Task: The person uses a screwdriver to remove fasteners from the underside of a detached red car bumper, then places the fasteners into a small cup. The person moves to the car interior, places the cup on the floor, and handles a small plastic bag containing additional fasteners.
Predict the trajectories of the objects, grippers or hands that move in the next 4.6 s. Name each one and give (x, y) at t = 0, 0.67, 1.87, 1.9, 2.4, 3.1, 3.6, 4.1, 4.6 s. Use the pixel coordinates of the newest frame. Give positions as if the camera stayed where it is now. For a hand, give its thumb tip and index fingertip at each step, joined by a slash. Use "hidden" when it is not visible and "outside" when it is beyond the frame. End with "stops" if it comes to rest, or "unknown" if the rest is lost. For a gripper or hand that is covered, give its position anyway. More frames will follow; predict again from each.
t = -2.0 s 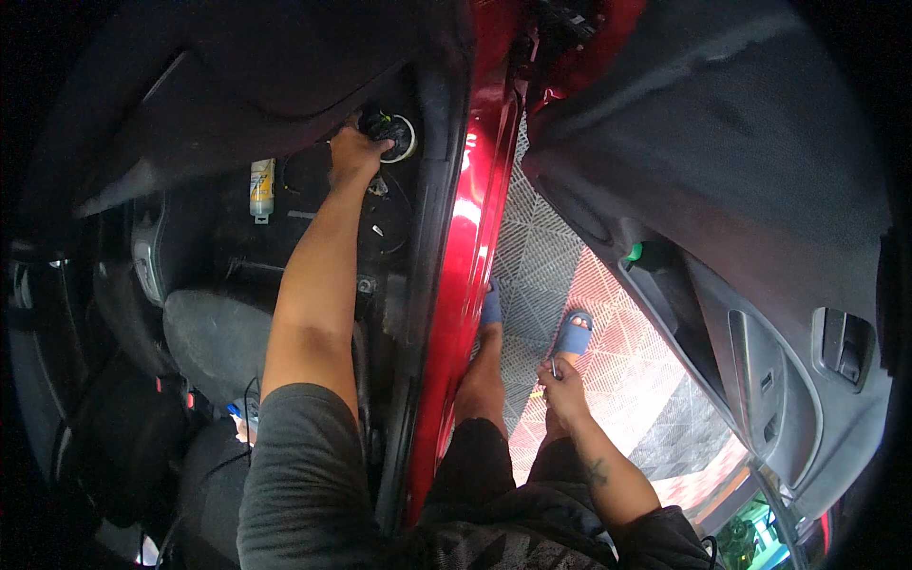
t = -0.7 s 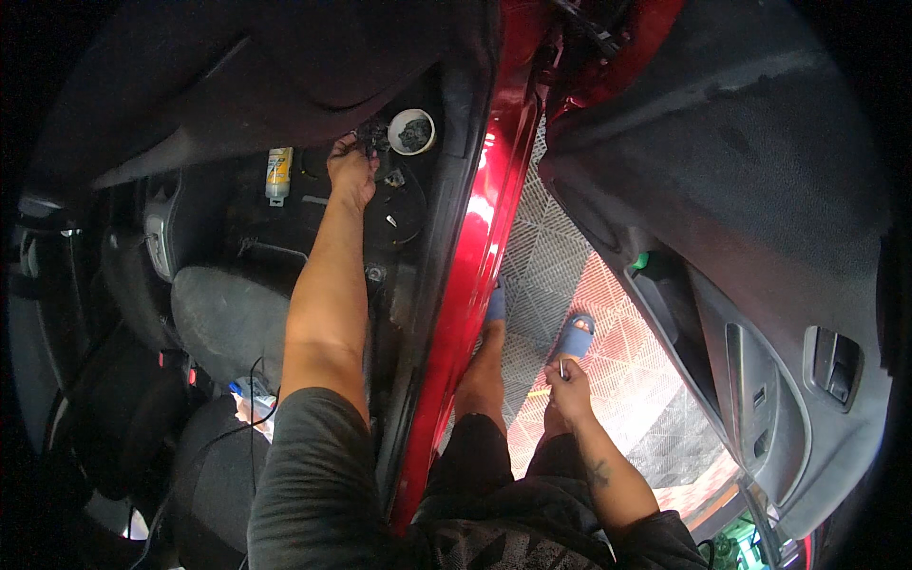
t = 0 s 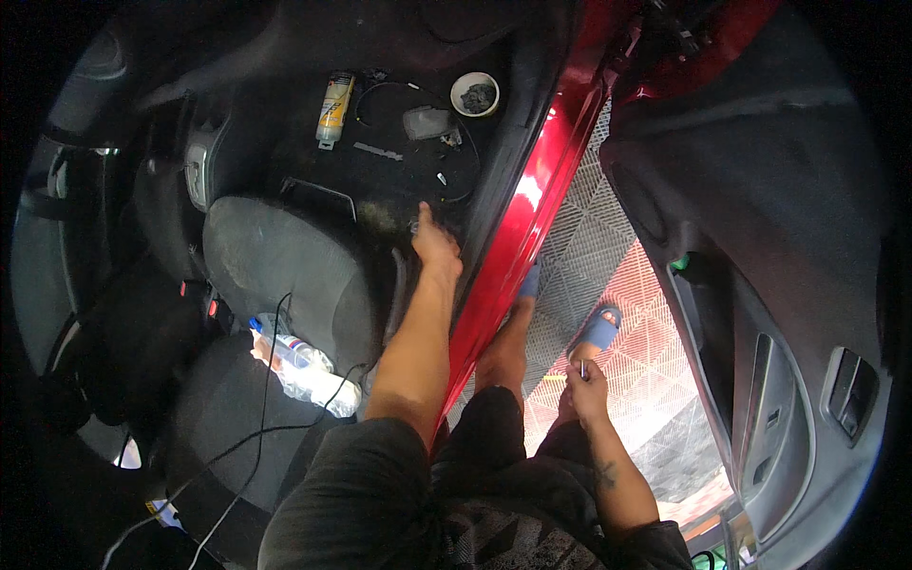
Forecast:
small yellow-and-black screwdriver: (584, 370) (597, 377) hidden hidden hidden (660, 470) (650, 467) (640, 463) (593, 468)
left hand: (422, 205)/(434, 226) (547, 330)/(560, 336) (486, 396)/(486, 393) (489, 406)/(489, 404) (501, 455)/(501, 449) (508, 497)/(508, 494) (504, 446)/(506, 453) (458, 244)/(458, 242) (457, 150)/(433, 144)
right hand: (568, 368)/(571, 369) (590, 375)/(595, 369) (652, 446)/(654, 441) (659, 448)/(662, 443) (677, 460)/(681, 446) (649, 479)/(661, 462) (673, 427)/(671, 423) (630, 459)/(640, 461) (586, 462)/(593, 465)

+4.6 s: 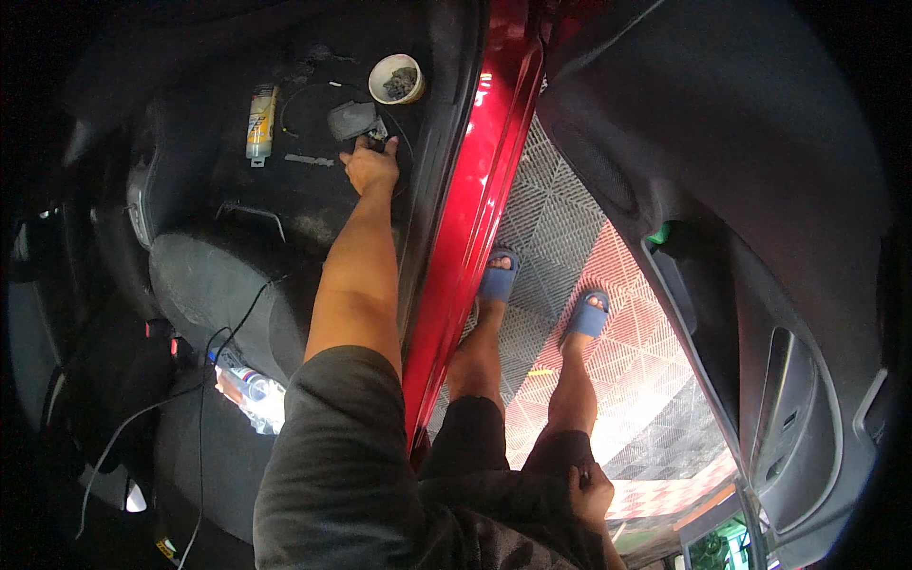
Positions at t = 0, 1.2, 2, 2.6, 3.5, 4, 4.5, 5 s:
small yellow-and-black screwdriver: (584, 475) (592, 468) (676, 434) (668, 471) (656, 511) (665, 489) (679, 475) (693, 521)
short black wire: hidden (356, 202) hidden outside outside outside outside outside
left hand: (393, 142)/(368, 140) (352, 184)/(361, 192) outside outside outside outside outside outside
right hand: (576, 469)/(584, 470) (583, 462)/(592, 468) (669, 442)/(676, 433) (693, 431)/(705, 418) (642, 515)/(646, 512) (666, 492)/(662, 486) (681, 480)/(679, 468) (695, 525)/(688, 519)

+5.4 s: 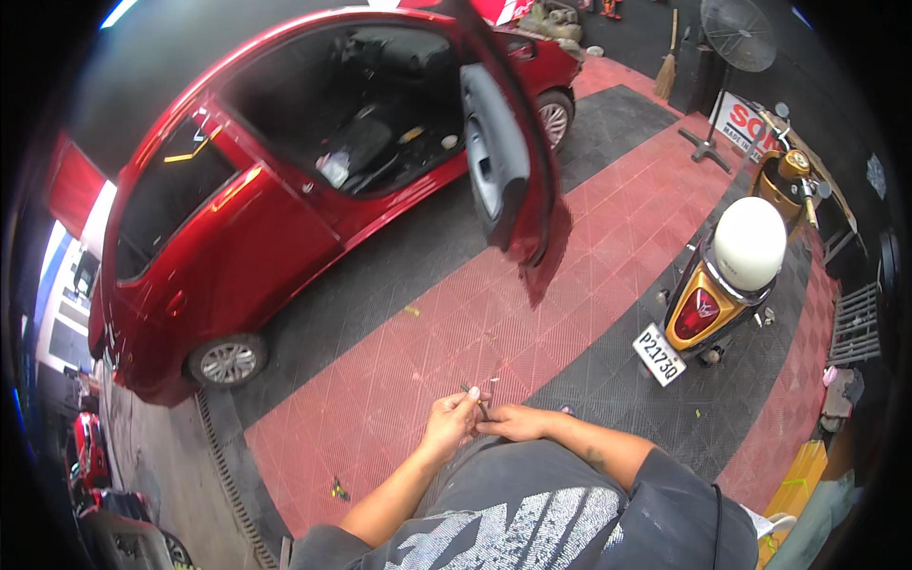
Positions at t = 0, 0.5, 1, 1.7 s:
small yellow-and-black screwdriver: (504, 391) (587, 323) (622, 237) hidden
short black wire: (484, 405) (644, 307) (630, 225) (604, 139)
left hand: (477, 389)/(489, 399) (592, 307)/(596, 306) (622, 214)/(618, 215) (581, 143)/(588, 148)
right hand: (478, 431)/(475, 429) (635, 301)/(625, 305) (627, 237)/(622, 231) (590, 115)/(584, 120)

